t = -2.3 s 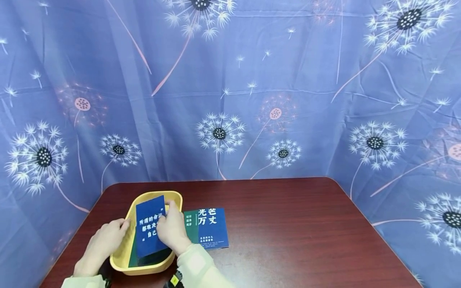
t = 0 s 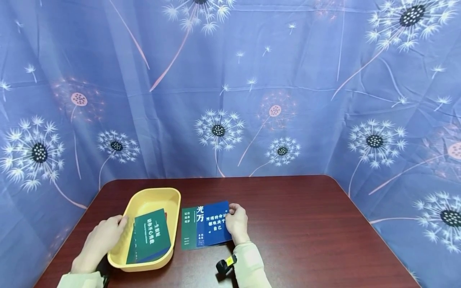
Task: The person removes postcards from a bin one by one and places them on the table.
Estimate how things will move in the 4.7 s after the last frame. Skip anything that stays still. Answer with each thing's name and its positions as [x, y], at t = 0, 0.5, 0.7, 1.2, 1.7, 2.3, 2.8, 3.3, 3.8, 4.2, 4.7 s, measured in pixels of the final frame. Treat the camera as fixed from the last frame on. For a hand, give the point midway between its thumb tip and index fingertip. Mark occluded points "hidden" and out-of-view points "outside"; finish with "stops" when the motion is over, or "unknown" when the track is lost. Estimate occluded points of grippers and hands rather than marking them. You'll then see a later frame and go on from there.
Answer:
blue postcard with three lines of small white text: [218, 223] [218, 225] [217, 225] [208, 226] [208, 226] [211, 226] [215, 226] [215, 226] [212, 231] stops
right hand: [231, 210] [232, 210] [230, 211] [229, 211] [222, 217] [224, 220] [228, 219] [224, 213] [190, 209] [157, 221] [147, 229]

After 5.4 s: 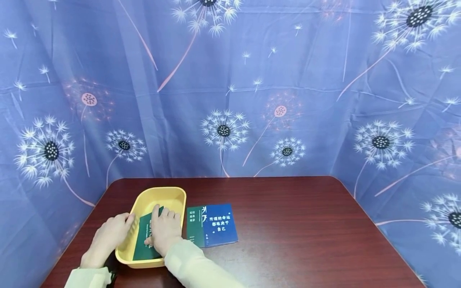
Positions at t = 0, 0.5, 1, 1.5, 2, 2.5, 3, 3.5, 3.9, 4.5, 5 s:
green postcard with two lines of white text: [148, 232] [147, 231] [150, 225] [177, 217] [216, 211] [227, 218] stops
right hand: [152, 223] [156, 222] [158, 211] [185, 203] [224, 200] [236, 207] [236, 210] [237, 212] [238, 212] [237, 211] [221, 204]

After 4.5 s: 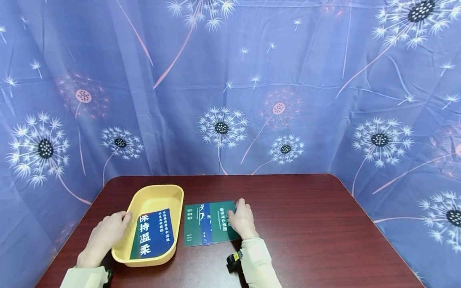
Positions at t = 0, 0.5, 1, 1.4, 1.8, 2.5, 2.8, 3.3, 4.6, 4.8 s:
right hand: [235, 209] [219, 202] [188, 198] [165, 207] [154, 216] [151, 219] [149, 223] [150, 225] [154, 217] [156, 213]

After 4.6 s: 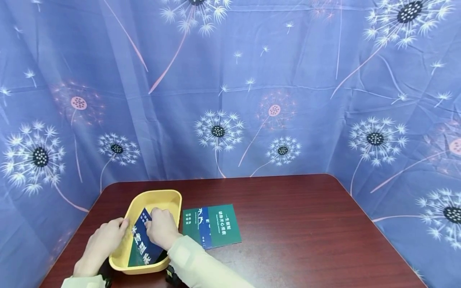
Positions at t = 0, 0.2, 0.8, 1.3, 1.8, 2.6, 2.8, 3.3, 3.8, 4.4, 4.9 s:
blue postcard with large white characters: [148, 238] [148, 234] [177, 219] [218, 214] [228, 219] [228, 223] stops
right hand: [152, 222] [153, 218] [186, 202] [228, 198] [238, 203] [236, 208] [237, 209] [236, 211] [235, 209] [216, 206] [194, 204]

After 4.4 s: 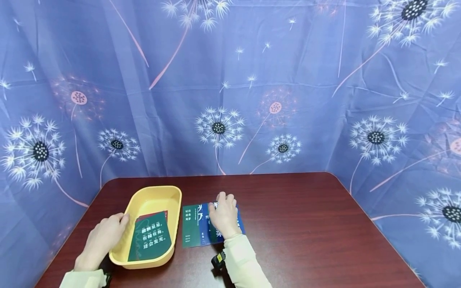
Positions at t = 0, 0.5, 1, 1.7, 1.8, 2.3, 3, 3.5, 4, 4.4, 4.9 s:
green postcard with three lines of white text: [153, 235] [153, 235] [153, 235] [153, 235] [153, 235] [149, 238] [149, 234] [148, 234] [150, 228] [153, 218] [181, 207]
right hand: [216, 202] [194, 201] [170, 203] [153, 220] [152, 219] [149, 228] [156, 224] [155, 229] [155, 218] [157, 207] [185, 195]

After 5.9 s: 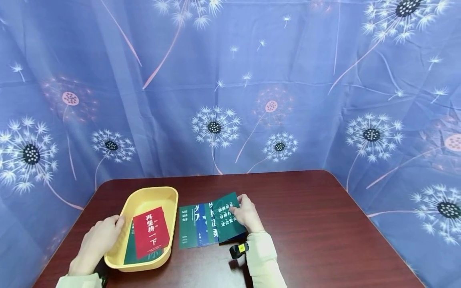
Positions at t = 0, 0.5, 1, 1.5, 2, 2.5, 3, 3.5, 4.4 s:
right hand: [236, 204] [238, 206] [240, 206] [241, 207] [239, 208] [223, 201] [192, 206] [162, 218] [148, 223]

